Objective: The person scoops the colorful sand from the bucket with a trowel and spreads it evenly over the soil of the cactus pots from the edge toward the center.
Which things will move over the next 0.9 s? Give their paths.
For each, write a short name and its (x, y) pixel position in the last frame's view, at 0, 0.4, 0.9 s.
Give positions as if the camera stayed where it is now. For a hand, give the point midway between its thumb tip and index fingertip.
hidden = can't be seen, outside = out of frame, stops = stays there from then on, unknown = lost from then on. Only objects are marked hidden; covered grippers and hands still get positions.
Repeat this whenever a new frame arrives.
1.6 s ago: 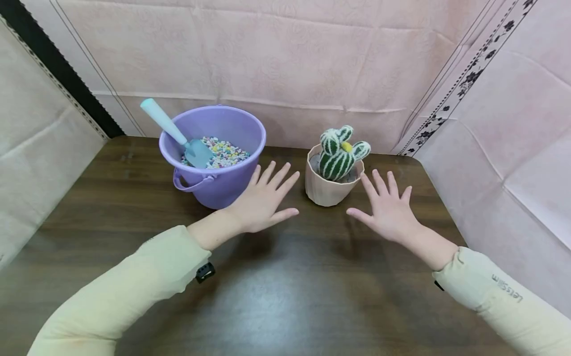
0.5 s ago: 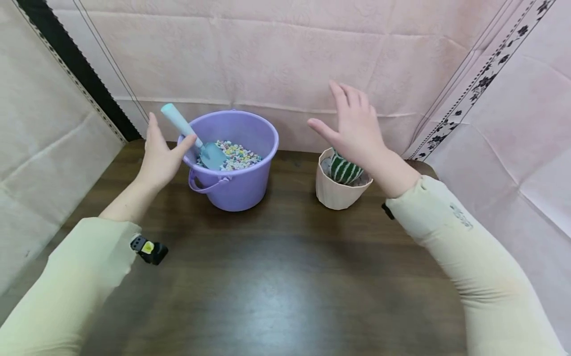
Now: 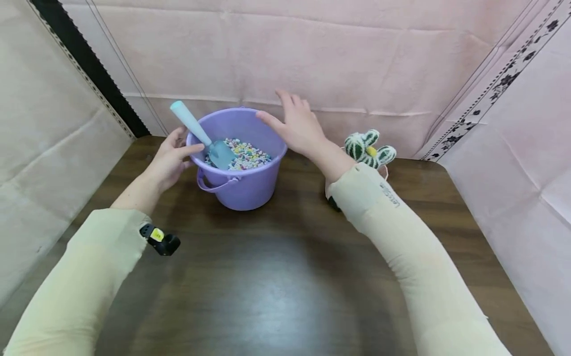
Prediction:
right hand: (265, 100) (219, 107) (193, 110)

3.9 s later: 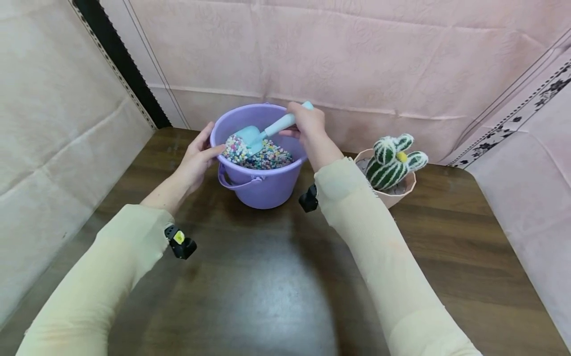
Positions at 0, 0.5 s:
light blue trowel: (266, 133) (279, 126)
right hand: (288, 111) (305, 108)

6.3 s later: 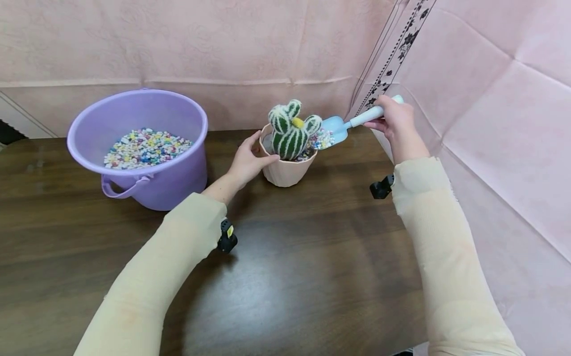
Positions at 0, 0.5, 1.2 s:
light blue trowel: (354, 123) (354, 120) (350, 111)
right hand: (377, 103) (377, 99) (371, 90)

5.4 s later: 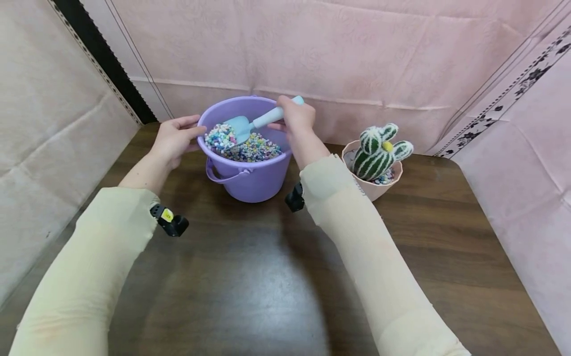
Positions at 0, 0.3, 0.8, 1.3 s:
light blue trowel: (252, 125) (262, 119) (274, 111) (308, 79)
left hand: (202, 121) (202, 121) (201, 120) (194, 82)
right hand: (279, 105) (290, 101) (305, 96) (338, 71)

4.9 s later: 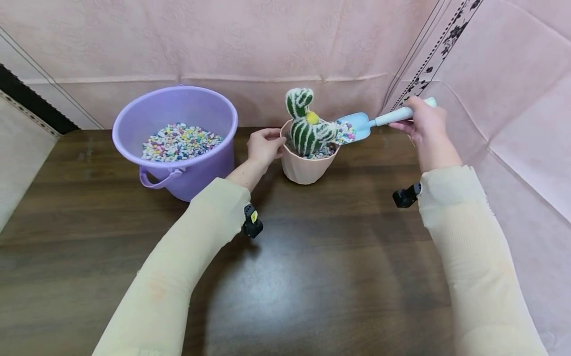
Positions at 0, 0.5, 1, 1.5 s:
light blue trowel: (378, 121) (378, 117) (381, 112) (379, 105)
right hand: (405, 103) (405, 99) (407, 92) (405, 85)

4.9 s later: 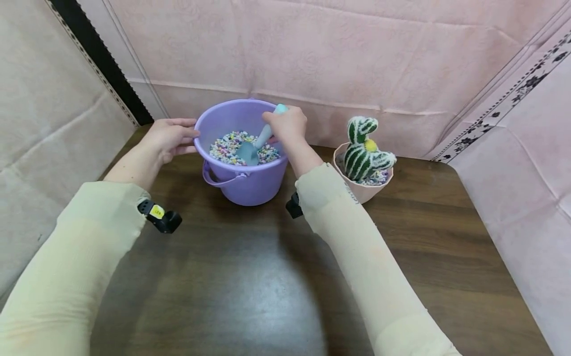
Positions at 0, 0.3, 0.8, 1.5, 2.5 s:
light blue trowel: (260, 140) (249, 139) (245, 133) (257, 124) (300, 94)
left hand: (198, 126) (198, 126) (198, 126) (197, 126) (197, 89)
right hand: (267, 118) (264, 116) (269, 113) (284, 108) (331, 84)

